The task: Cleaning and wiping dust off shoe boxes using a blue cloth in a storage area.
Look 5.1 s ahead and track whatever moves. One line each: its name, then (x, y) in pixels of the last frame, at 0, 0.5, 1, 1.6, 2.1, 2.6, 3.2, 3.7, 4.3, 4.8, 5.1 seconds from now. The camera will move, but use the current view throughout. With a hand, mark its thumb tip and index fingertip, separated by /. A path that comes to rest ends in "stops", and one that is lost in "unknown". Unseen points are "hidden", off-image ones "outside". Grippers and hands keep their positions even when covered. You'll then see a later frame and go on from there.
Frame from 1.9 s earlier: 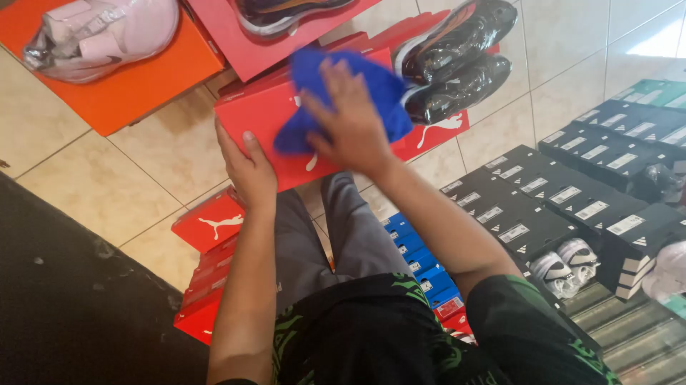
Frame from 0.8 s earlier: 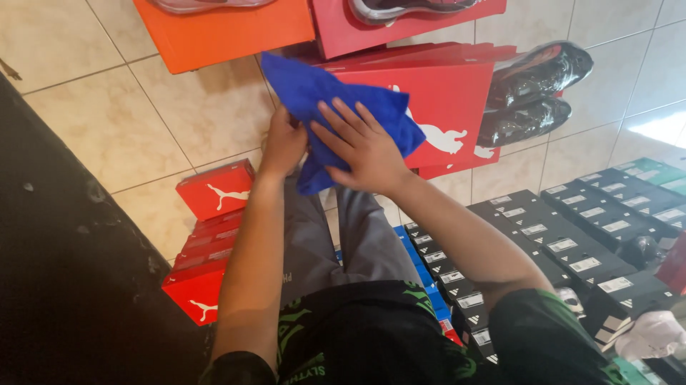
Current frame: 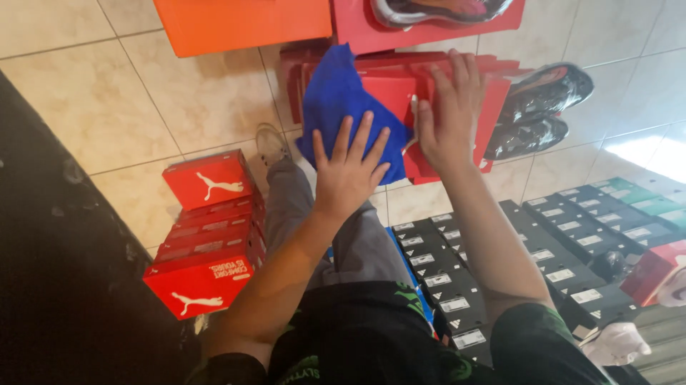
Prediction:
blue cloth: (345, 115) (341, 89) (339, 117) (341, 121) (344, 135) (396, 113) (454, 81) (379, 69) (369, 67) (369, 68) (461, 65)
red Puma shoe box: (405, 126) (417, 124) (416, 124) (416, 128) (420, 129) (425, 130) (415, 126) (417, 125) (425, 123) (419, 126) (412, 128)
left hand: (390, 161)/(387, 129) (347, 88)/(328, 56) (346, 93)/(328, 65) (338, 84)/(332, 61) (343, 120)/(338, 99) (409, 123)/(394, 95) (396, 121)/(400, 93) (396, 119)/(390, 101) (392, 107)/(389, 101) (386, 111)/(384, 108) (384, 112)/(384, 102)
right hand: (425, 98)/(430, 68) (397, 108)/(427, 65) (396, 109)/(424, 68) (397, 111)/(427, 70) (399, 111)/(427, 72) (428, 112)/(466, 69) (402, 139)/(413, 97) (360, 64)/(352, 63) (357, 58)/(351, 63) (348, 59)/(349, 69) (456, 61)/(456, 77)

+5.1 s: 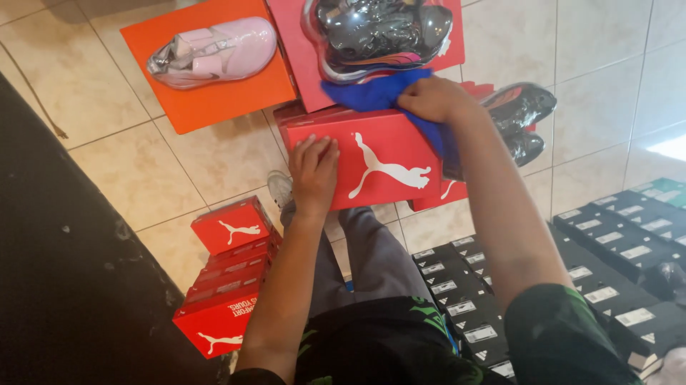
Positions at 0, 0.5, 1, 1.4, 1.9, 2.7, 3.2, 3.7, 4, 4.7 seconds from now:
blue cloth: (402, 102) (363, 114) (444, 158) (480, 166) (425, 232) (363, 228) (356, 221) (360, 219) (417, 217) (398, 221)
red Puma shoe box: (364, 160) (366, 162) (375, 169) (402, 199) (382, 200) (386, 201) (387, 203) (385, 196) stops
left hand: (338, 151)/(336, 143) (337, 154)/(337, 145) (315, 147)/(291, 136) (277, 245)/(291, 210) (322, 223)/(320, 205) (327, 222)/(323, 204) (325, 224)/(321, 206) (325, 219)/(322, 202) (330, 225)/(327, 207) (330, 219)/(325, 202)
right hand: (392, 100)/(405, 111) (365, 105)/(375, 109) (459, 141)/(444, 145) (515, 193)/(505, 175) (406, 244)/(415, 232) (345, 257)/(335, 228) (335, 252)/(327, 221) (340, 243)/(331, 215) (403, 235)/(397, 208) (369, 244)/(367, 211)

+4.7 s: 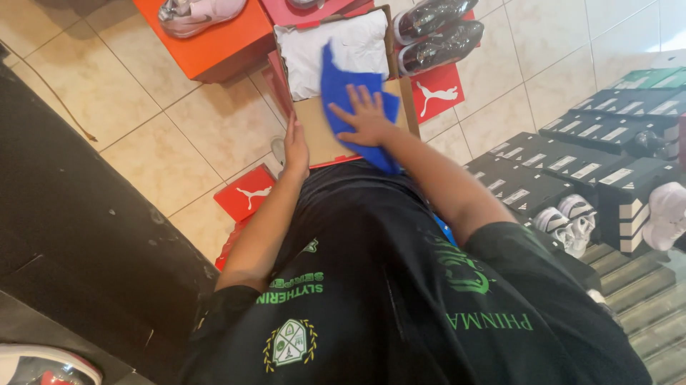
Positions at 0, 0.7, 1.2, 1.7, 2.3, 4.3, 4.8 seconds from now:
blue cloth: (359, 109) (333, 123) (347, 113) (447, 73) (449, 143) (348, 154) (346, 163)
red Puma shoe box: (343, 92) (345, 90) (352, 88) (349, 80) (374, 101) (316, 163) (314, 166)
left hand: (297, 120)/(291, 110) (295, 122)/(292, 112) (300, 119)/(298, 112) (296, 102)/(310, 106) (328, 118)/(323, 133) unknown
right hand: (338, 138)/(329, 107) (322, 154)/(305, 131) (332, 132)/(321, 115) (443, 85)/(446, 60) (427, 111)/(422, 112) (326, 155)/(328, 146) (328, 158)/(330, 152)

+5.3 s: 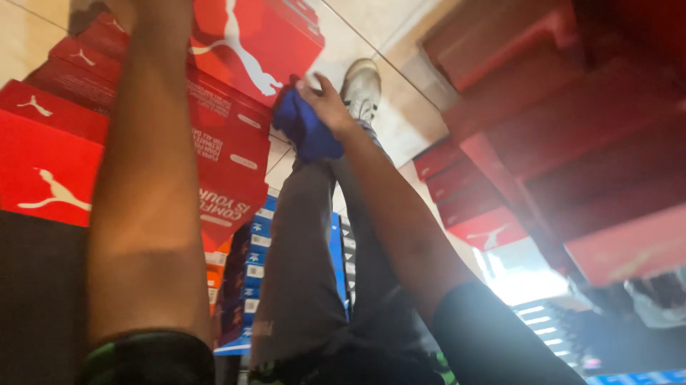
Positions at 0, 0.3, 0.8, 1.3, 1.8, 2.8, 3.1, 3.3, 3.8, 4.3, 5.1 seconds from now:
blue cloth: (304, 126) (323, 162) (393, 243) (453, 228) (438, 217) (559, 239) (632, 265) outside (620, 206) (614, 208) (639, 215)
red Puma shoe box: (247, 45) outside stops
red Puma shoe box: (486, 230) (486, 230) (486, 230) (486, 230) (482, 223) outside outside outside outside outside outside
left hand: (215, 13)/outside (268, 69)/(202, 22) (348, 190)/(341, 169) (430, 182)/(428, 162) (438, 179)/(434, 167) (655, 176)/(647, 130) (657, 149)/(661, 96) (636, 141)/(642, 87) (655, 143)/(669, 85) (660, 134)/(675, 89) outside
right hand: (302, 84)/(321, 73) (359, 149)/(350, 134) (415, 248)/(406, 233) (468, 233)/(466, 226) (448, 214)/(445, 220) (579, 242)/(567, 238) (639, 276)/(637, 267) (665, 275)/outside (591, 216)/(632, 193) (585, 218)/(630, 197) (617, 201)/(668, 185)

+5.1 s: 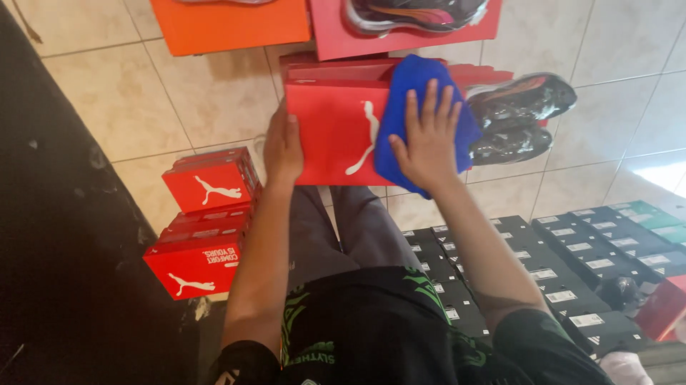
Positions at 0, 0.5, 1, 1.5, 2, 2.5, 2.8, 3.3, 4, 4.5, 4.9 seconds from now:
blue cloth: (424, 123) (379, 127) (397, 130) (382, 138) (390, 134) (331, 109) (379, 104) (355, 133) (389, 138) (323, 128) (421, 139)
red Puma shoe box: (373, 134) (361, 137) (377, 137) (360, 136) (366, 138) (367, 136) (357, 136) (352, 139) (362, 134) (367, 133) (357, 139)
left hand: (292, 113)/(286, 93) (277, 121)/(274, 93) (242, 123)/(256, 105) (284, 129)/(268, 104) (303, 124)/(282, 101) (300, 126)/(278, 106) (296, 119)/(273, 99) (287, 122)/(269, 102) (257, 137)/(261, 104) (279, 141)/(280, 111) (308, 125)/(275, 100)
right hand: (385, 138)/(405, 93) (346, 141)/(366, 99) (361, 138)/(386, 96) (352, 159)/(362, 116) (360, 159)/(368, 117) (299, 102)/(313, 84) (340, 84)/(365, 94) (339, 156)/(332, 120) (364, 164)/(371, 124) (299, 145)/(297, 106) (389, 141)/(413, 102)

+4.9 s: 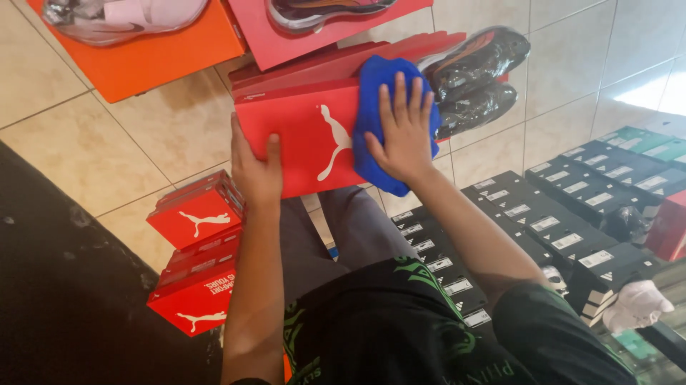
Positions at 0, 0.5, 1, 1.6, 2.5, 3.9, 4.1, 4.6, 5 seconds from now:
blue cloth: (394, 123) (340, 104) (307, 111) (307, 107) (418, 165) (420, 142) (411, 128) (419, 156) (322, 192)
red Puma shoe box: (327, 137) (331, 132) (341, 137) (345, 129) (350, 132) (352, 124) (352, 129) (352, 125) (357, 124)
left hand: (273, 133)/(233, 115) (272, 128)/(235, 111) (277, 135)/(242, 117) (278, 128)/(249, 107) (292, 126)/(261, 105) (297, 125)/(263, 104) (299, 127)/(265, 107) (298, 128)/(260, 111) (299, 130)/(259, 115)
right hand: (361, 131)/(377, 85) (295, 101)/(301, 79) (269, 109)/(285, 93) (270, 113)/(273, 82) (419, 151)/(419, 127) (416, 138)/(417, 119) (426, 87)/(421, 70) (426, 149)/(419, 146) (336, 165)/(329, 160)

